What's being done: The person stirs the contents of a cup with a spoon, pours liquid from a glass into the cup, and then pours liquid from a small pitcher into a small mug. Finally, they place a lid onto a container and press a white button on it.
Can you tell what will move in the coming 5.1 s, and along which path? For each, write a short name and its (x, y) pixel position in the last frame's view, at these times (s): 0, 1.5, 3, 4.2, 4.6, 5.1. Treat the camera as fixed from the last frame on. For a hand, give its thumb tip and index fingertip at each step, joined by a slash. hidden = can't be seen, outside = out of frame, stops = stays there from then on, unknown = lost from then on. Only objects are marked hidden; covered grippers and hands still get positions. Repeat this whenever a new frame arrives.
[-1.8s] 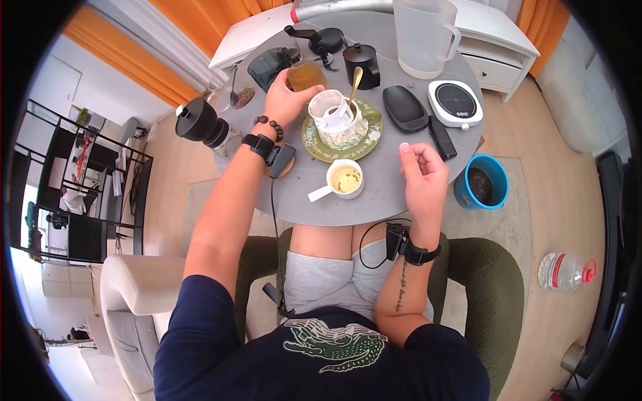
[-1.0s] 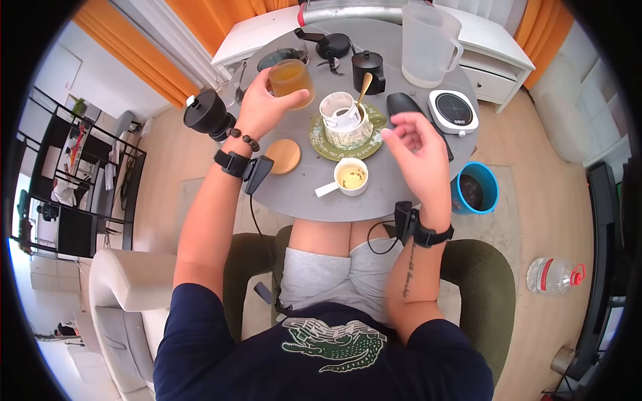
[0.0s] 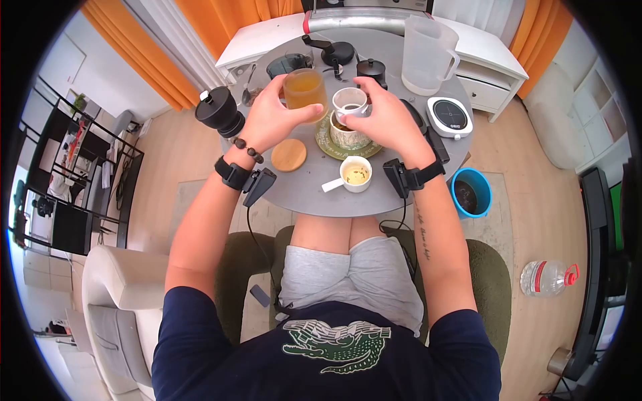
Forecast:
clear glass of tea: (305, 93) (325, 100) (320, 107) (315, 108) (311, 114) (314, 116)
white ceramic tea strainer: (350, 103) (368, 98) (365, 100) stops
left hand: (316, 107)/(297, 81) (337, 115)/(320, 87) (331, 121)/(317, 92) (325, 123)/(314, 93) (321, 129)/(311, 99) (324, 131)/(314, 101)
right hand: (345, 119)/(357, 82) (360, 110)/(369, 86) (360, 112)/(369, 85) (361, 113)/(370, 85) (360, 113)/(369, 86) (356, 116)/(366, 87)

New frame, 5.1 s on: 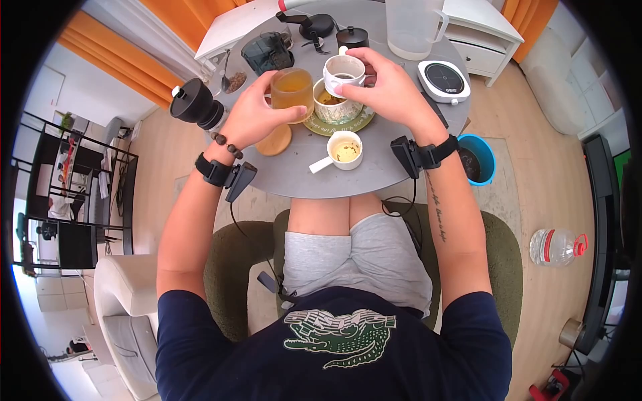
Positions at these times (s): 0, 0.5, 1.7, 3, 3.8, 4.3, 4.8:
clear glass of tea: (292, 94) (293, 88) (291, 76) (301, 79) stops
left hand: (304, 109)/(291, 78) (305, 104)/(291, 72) (302, 89)/(284, 60) (304, 97)/(293, 61) (303, 102)/(296, 64) stops

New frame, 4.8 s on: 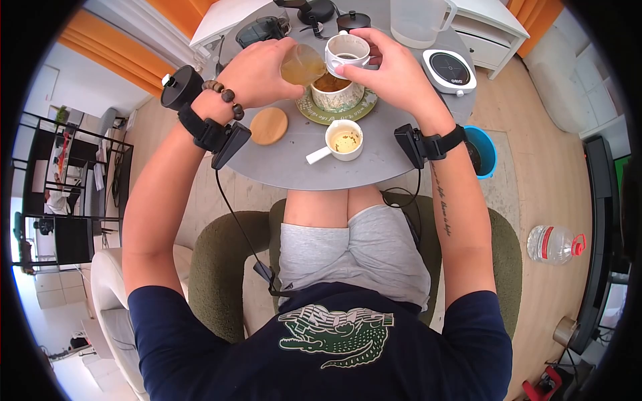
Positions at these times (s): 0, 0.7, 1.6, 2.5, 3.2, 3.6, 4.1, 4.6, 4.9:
clear glass of tea: (301, 66) (303, 63) (301, 61) (273, 39) (306, 38) (305, 42) (307, 45) (306, 46) (306, 51)
white ceramic tea strainer: (347, 54) (347, 54) (351, 53) (339, 48) (335, 54) (332, 56) (329, 48) (325, 48) (324, 50)
left hand: (296, 86)/(294, 48) (296, 83)/(294, 46) (301, 83)/(293, 44) (285, 46)/(265, 27) (320, 46)/(291, 30) (318, 52)/(290, 35) (321, 55)/(296, 39) (319, 55)/(294, 40) (285, 51)/(266, 37)
right hand: (338, 69)/(350, 37) (338, 70)/(350, 37) (342, 66)/(354, 36) (331, 63)/(344, 29) (328, 70)/(339, 34) (326, 74)/(336, 38) (321, 65)/(333, 31) (317, 65)/(327, 30) (318, 65)/(323, 31)

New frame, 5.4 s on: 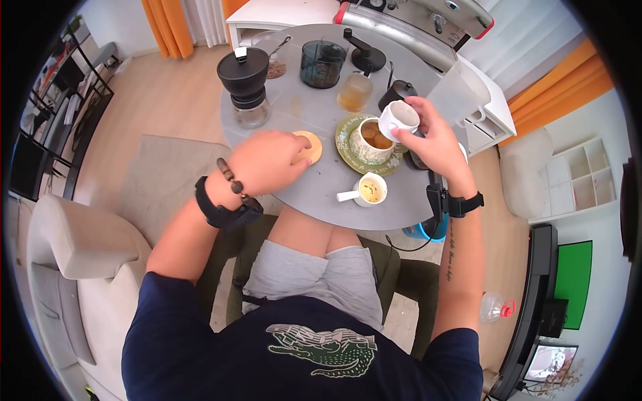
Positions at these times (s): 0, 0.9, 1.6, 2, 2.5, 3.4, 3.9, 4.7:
white ceramic tea strainer: (398, 119) (364, 74) stops
left hand: (305, 160)/(303, 150) (302, 167)/(297, 155) (308, 165)/(307, 152) (310, 167)/(311, 153) (308, 160)/(312, 148) (354, 196)/(352, 177) (351, 206)/(345, 195) (351, 204)/(343, 196)
right hand: (395, 129)/(405, 102) (351, 79)/(369, 64) (355, 82)/(370, 52) (359, 84)/(372, 54) (426, 71)/(409, 66) (437, 162)/(432, 151) (416, 164)/(417, 141) (451, 145)/(455, 128)

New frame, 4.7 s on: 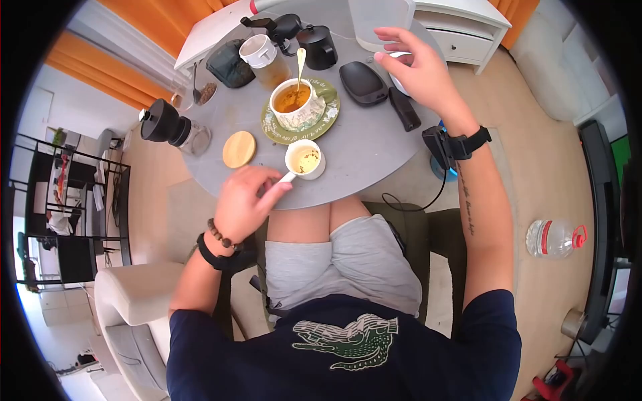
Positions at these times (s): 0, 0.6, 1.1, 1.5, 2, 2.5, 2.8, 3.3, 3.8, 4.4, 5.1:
black gooseneck kettle: (317, 47) (317, 47) (318, 47) (321, 45) (339, 10) (377, 84) (385, 98) (404, 114) (394, 126) (386, 134) (378, 138)
left hand: (287, 186)/(277, 180) (244, 155)/(238, 150) (243, 158)/(236, 153) (243, 158)/(237, 153) (233, 151)/(234, 150) (213, 128)/(228, 130) (205, 129)/(216, 125) stops
right hand: (377, 56)/(375, 35) (337, 71)/(333, 49) (321, 48)/(332, 51) (326, 42)/(330, 48) (364, 9)/(360, 14) (422, 77)/(417, 90) (431, 83)/(425, 98) (441, 96)/(444, 109) (422, 110)/(432, 124) (409, 119)/(424, 130) (400, 126)/(416, 139)

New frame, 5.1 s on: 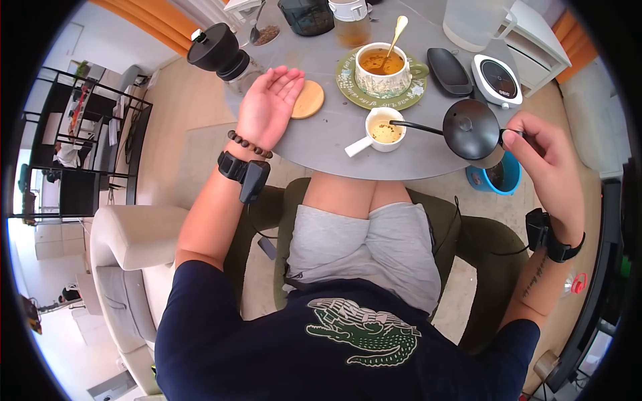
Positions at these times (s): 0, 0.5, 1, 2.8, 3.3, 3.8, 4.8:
black gooseneck kettle: (473, 132) (473, 133) (474, 134) (477, 134) (475, 136) (475, 136) (487, 115)
right hand: (504, 131)/(511, 148) (504, 132)/(510, 147) (503, 136)/(509, 145) (504, 133)/(513, 148) (503, 136)/(512, 150) (504, 136)/(511, 150) (523, 111)/(521, 120)

